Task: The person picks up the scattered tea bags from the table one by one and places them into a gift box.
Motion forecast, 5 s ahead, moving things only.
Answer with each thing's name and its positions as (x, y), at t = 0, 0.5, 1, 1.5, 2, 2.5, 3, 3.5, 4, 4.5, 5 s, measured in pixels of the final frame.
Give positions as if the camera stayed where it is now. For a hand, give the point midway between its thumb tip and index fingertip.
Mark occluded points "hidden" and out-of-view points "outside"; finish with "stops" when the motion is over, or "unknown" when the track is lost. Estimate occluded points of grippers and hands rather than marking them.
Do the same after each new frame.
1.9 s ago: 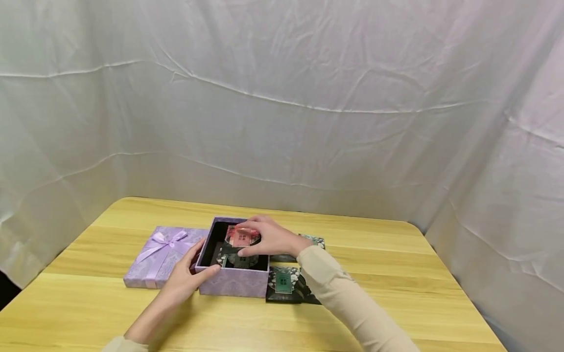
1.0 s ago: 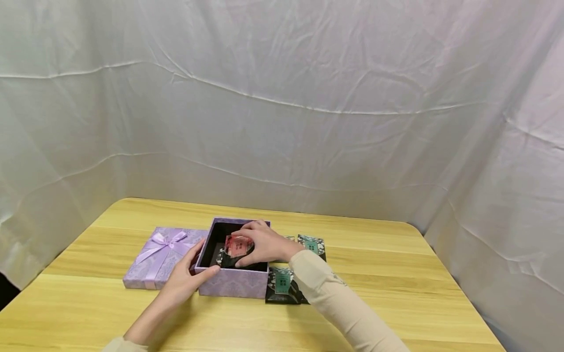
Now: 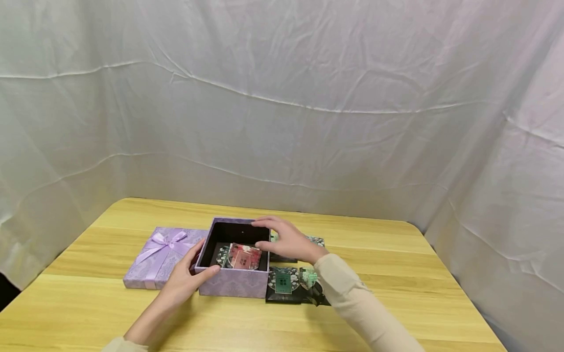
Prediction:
right hand: (255, 233) (277, 242) (295, 254) (309, 272) (319, 284) (318, 289) (319, 290) (319, 294) (321, 295) (321, 293) (322, 288)

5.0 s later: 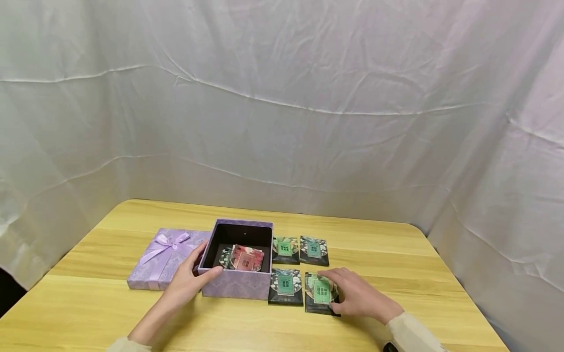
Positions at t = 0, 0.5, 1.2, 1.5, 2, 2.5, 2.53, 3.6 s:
light green tea bag: (322, 293) (321, 296) (322, 290) (323, 280) (320, 273) (315, 262) (315, 261) (289, 242)
right hand: (325, 289) (324, 297) (327, 290) (328, 280) (326, 272) (321, 261) (320, 260) (294, 240)

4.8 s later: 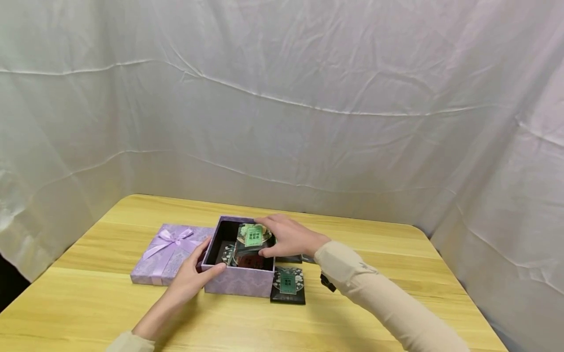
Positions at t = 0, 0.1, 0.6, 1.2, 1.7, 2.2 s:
light green tea bag: (254, 239) (250, 240) (247, 248) (246, 261) stops
right hand: (257, 235) (255, 237) (251, 245) (255, 239) (278, 224) (298, 228)

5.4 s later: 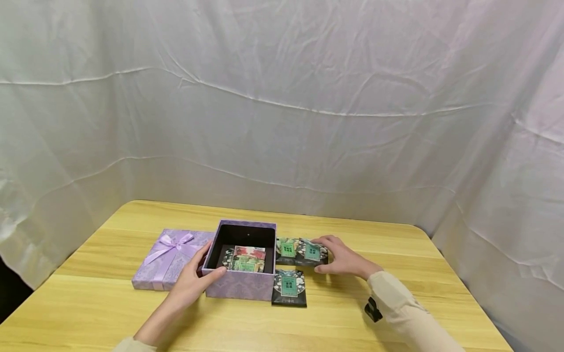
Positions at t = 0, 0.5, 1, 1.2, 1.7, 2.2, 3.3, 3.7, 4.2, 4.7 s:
teal and black tea bag: (312, 253) (306, 251) (302, 250) (300, 248) (292, 242) (272, 236) (245, 243) (245, 248) (247, 258) (247, 258)
right hand: (314, 255) (310, 253) (306, 251) (303, 250) (295, 243) (275, 237) (247, 244) (246, 247) (248, 246) (262, 230)

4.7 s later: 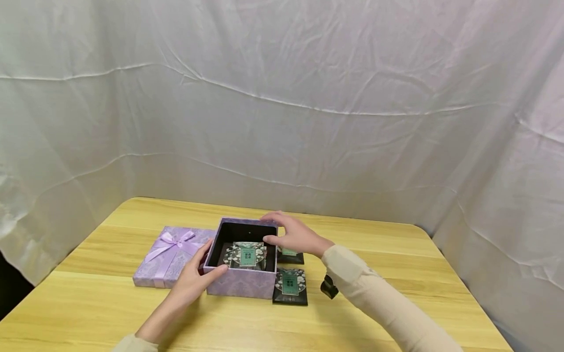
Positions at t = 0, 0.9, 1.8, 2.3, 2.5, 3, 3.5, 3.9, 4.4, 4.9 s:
teal and black tea bag: (290, 286) (290, 286) (290, 286) (290, 287) (290, 287) (293, 288) (298, 280) (302, 273) (306, 264) (307, 254)
right hand: (263, 229) (294, 257) (296, 287) (296, 289) (296, 288) (299, 288) (304, 282) (308, 275) (312, 265) (313, 255)

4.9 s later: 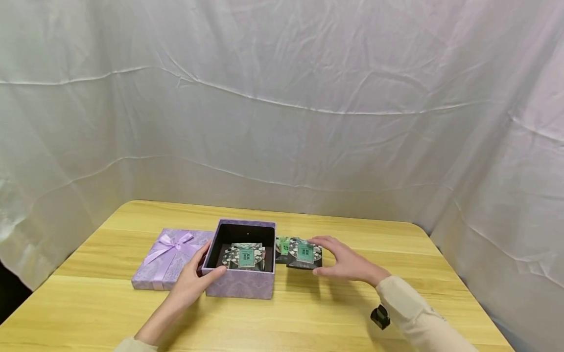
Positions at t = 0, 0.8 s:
teal and black tea bag: (305, 253) (293, 239)
right hand: (311, 255) (301, 241)

